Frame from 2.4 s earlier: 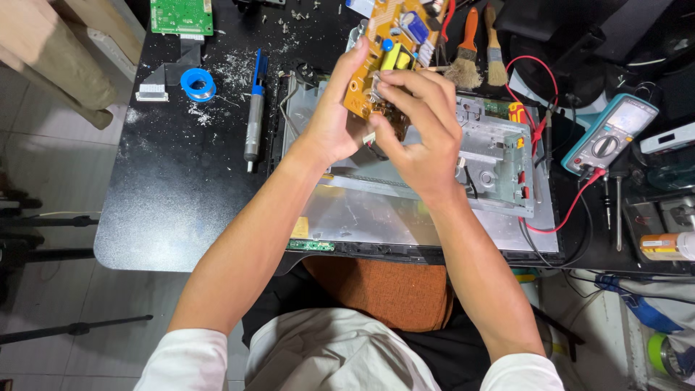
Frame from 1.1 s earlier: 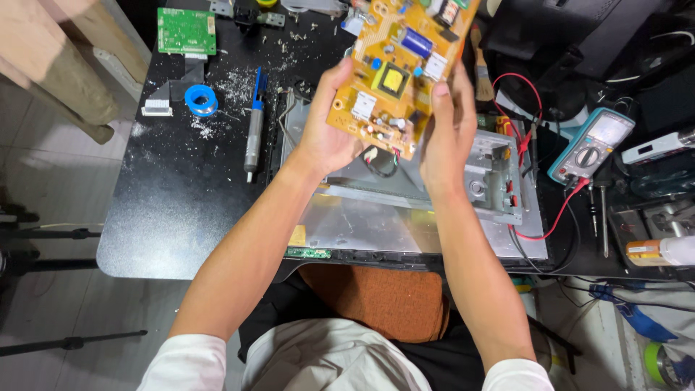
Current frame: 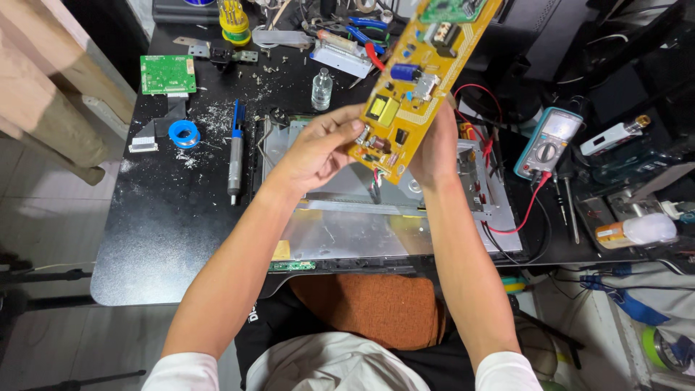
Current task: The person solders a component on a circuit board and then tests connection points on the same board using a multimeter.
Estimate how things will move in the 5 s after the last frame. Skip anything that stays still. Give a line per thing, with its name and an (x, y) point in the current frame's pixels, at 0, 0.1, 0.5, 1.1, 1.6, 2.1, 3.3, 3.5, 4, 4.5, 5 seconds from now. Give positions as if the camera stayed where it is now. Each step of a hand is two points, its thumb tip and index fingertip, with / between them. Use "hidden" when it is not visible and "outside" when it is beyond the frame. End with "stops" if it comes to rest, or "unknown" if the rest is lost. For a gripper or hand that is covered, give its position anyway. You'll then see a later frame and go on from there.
large yellow and green circuit board: (418, 80) (427, 86) (428, 98) (403, 121) (393, 133) (394, 135) (405, 134) stops
left hand: (359, 124)/(376, 109) (363, 131)/(385, 123) (383, 143)/(398, 145) (374, 148)/(384, 141) (372, 164)/(370, 147) (372, 168)/(365, 155) (432, 125)/(428, 109) (547, 146)/(544, 131) outside outside outside
right hand: (437, 86)/(408, 73) (439, 86)/(415, 74) (436, 97)/(447, 67) (431, 123)/(440, 92) (421, 132)/(431, 109) (424, 135)/(432, 112) (611, 139)/(603, 132) outside outside outside outside

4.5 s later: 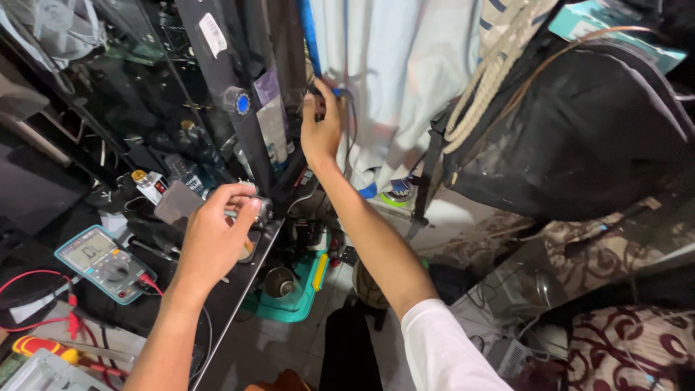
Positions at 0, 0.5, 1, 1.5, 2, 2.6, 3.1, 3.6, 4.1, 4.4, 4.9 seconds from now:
blue and black soldering iron: (324, 92) (275, 103) (130, 194) outside outside outside outside (31, 330) (38, 338) (39, 355) (42, 361)
left hand: (256, 203)/(252, 191) (169, 225)/(166, 215) outside outside outside outside outside outside outside outside outside
right hand: (307, 99)/(317, 85) (323, 112)/(338, 107) (207, 169)/(223, 153) (71, 244)/(92, 228) outside outside outside (66, 285)/(86, 251) (67, 294)/(93, 250) (66, 304)/(87, 257) (62, 313)/(80, 266)

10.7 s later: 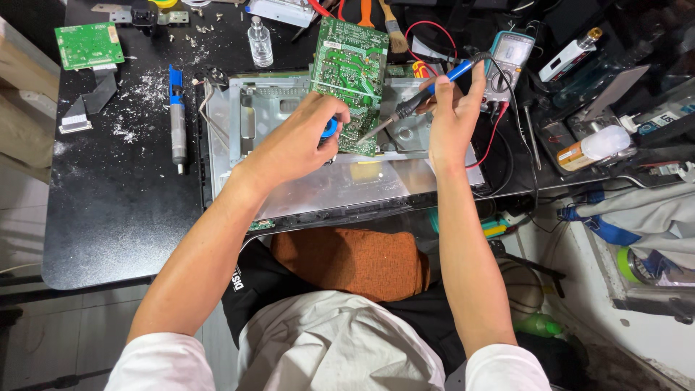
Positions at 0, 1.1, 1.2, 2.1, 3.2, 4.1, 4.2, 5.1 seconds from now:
blue solder wire spool: (328, 127) (332, 132) (333, 133) (329, 128) (336, 136) (331, 132) (331, 132) (337, 137)

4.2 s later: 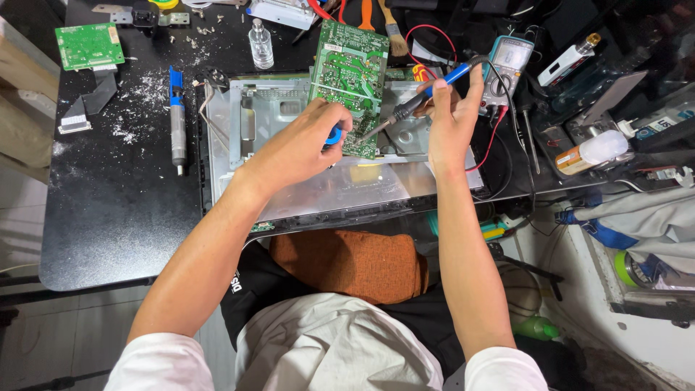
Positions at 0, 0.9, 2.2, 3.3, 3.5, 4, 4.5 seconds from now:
blue solder wire spool: (332, 135) (338, 140) (299, 96) (320, 119) (323, 122) stops
left hand: (342, 144)/(343, 126) (343, 145)/(345, 132) (314, 101)/(315, 88) (340, 126)/(335, 116) (332, 130)/(336, 112) stops

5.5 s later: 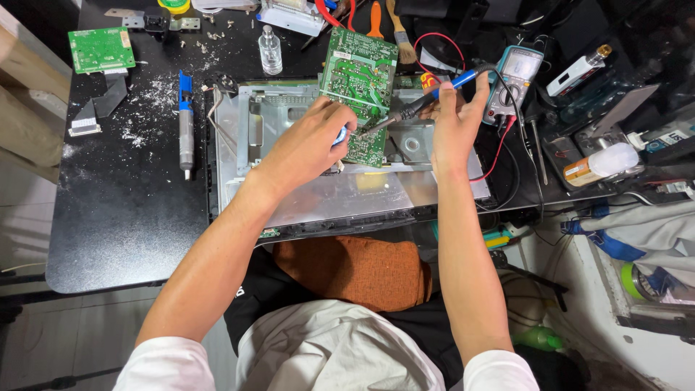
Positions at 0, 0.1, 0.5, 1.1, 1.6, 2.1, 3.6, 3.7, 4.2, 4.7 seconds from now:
blue solder wire spool: (340, 135) (340, 136) (343, 137) (308, 98) (300, 103) (312, 121) (317, 134) stops
left hand: (347, 140)/(347, 127) (346, 141)/(347, 129) (348, 142)/(349, 130) (324, 104)/(312, 87) (320, 106)/(315, 100) (338, 126)/(335, 113) (331, 139)/(335, 131) (331, 141)/(336, 134) stops
right hand: (447, 85)/(482, 70) (447, 87)/(482, 70) (447, 86)/(481, 69) (447, 86)/(482, 69) (452, 85)/(486, 70) (449, 86)/(481, 69) (443, 86)/(474, 66) (443, 87)/(473, 66) stops

